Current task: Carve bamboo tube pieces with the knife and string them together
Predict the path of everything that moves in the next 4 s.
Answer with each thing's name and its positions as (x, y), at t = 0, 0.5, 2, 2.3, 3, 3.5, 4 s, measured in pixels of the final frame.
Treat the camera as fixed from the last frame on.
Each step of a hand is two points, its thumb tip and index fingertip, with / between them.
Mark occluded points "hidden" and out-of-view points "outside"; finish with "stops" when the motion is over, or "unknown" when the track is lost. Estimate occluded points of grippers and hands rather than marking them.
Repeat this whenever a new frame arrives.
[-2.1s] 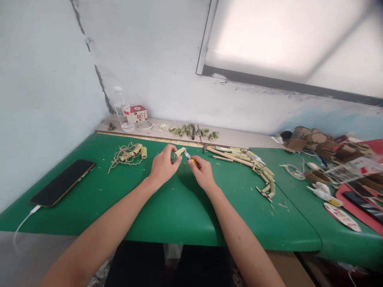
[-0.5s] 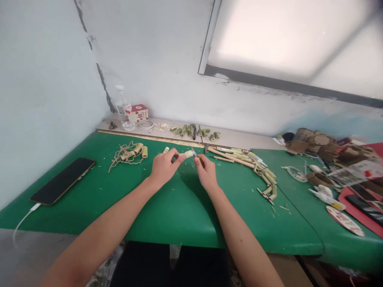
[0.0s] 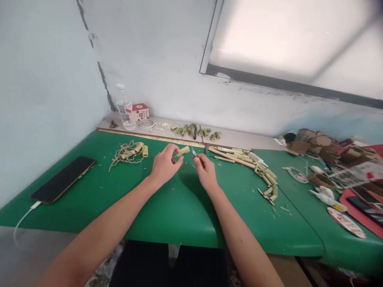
yellow utility knife: (196, 157) (195, 162) (195, 163) (193, 166) stops
left hand: (180, 158)/(177, 155) (187, 162)/(184, 155) (187, 161)/(184, 158) (192, 166)/(187, 159) (191, 163)/(186, 160) (190, 160)/(178, 163) (189, 160)/(178, 163)
right hand: (194, 157)/(192, 161) (189, 161)/(188, 159) (189, 163)/(188, 166) (187, 167)/(185, 169) (186, 165)/(186, 170) (185, 165)/(183, 166) (185, 164)/(183, 163)

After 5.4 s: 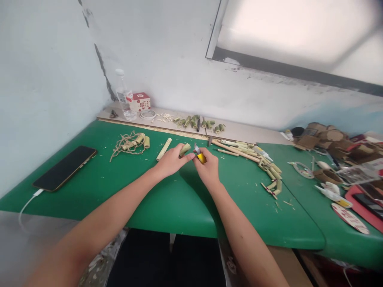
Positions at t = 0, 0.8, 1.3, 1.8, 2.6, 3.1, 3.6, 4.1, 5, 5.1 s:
left hand: (194, 155)/(185, 155) (191, 153)/(190, 155) (187, 154)/(190, 154) (188, 154)/(191, 155) (188, 156)/(189, 151) (194, 158)/(193, 152) (194, 156)/(191, 153) (193, 154)/(190, 152) (193, 155)/(191, 147) (193, 155)/(192, 142)
right hand: (193, 156)/(193, 154) (191, 155)/(192, 156) (193, 155)/(193, 158) (193, 156)/(194, 159) (191, 160)/(190, 161) (188, 159)/(192, 167) (188, 158)/(191, 164) (189, 157)/(188, 160) stops

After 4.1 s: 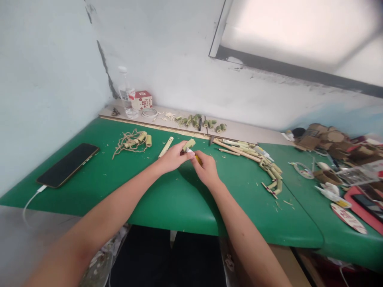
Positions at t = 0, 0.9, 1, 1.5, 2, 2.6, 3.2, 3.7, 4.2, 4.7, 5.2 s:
left hand: (195, 153)/(192, 151) (195, 153)/(193, 146) (195, 154)/(193, 141) (196, 156)/(197, 138) (196, 156)/(196, 142) (196, 156)/(195, 145) (195, 156)/(193, 146) (195, 154)/(192, 144) (194, 157)/(193, 142) (195, 157)/(193, 145) (194, 156)/(192, 146)

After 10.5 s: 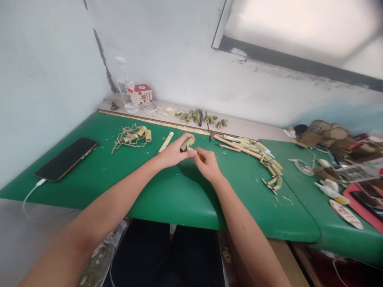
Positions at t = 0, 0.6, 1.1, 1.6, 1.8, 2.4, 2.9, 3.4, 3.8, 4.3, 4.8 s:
short green bamboo tube piece: (187, 144) (187, 144) (187, 145) (187, 145) (186, 145) (185, 143) (187, 147) (189, 149) stops
yellow utility knife: (198, 155) (199, 155) (198, 156) (198, 156) (198, 155) (198, 153) (206, 149) stops
right hand: (189, 153)/(189, 158) (190, 152)/(190, 157) (189, 154)/(189, 159) (190, 153)/(189, 155) (191, 152)/(190, 154) (191, 152)/(191, 154) (198, 147)/(198, 147) (196, 148)/(196, 146) (196, 148)/(197, 147) (196, 148)/(196, 148) (199, 146)/(199, 150)

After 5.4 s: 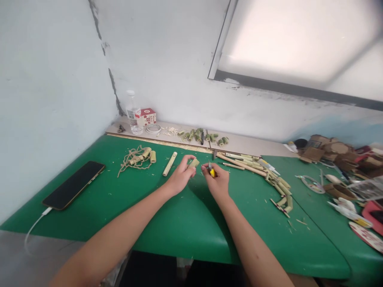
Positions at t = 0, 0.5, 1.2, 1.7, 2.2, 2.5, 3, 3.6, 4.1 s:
yellow utility knife: (212, 171) (211, 171) (207, 172) (204, 173) (202, 175) (202, 174) (201, 176) (202, 176) (203, 172)
left hand: (195, 168)/(195, 160) (188, 163)/(188, 160) (187, 166)/(192, 160) (196, 175)/(198, 161) (206, 181)/(200, 163) (206, 182)/(200, 164) (205, 182)/(201, 165) (205, 180)/(199, 167) (207, 176)/(198, 167)
right hand: (202, 166)/(202, 169) (202, 168)/(202, 170) (198, 171)/(201, 174) (195, 172)/(200, 176) (195, 173)/(199, 180) (195, 174)/(202, 182) (195, 178)/(199, 184) (195, 176)/(197, 182) (196, 173)/(198, 177)

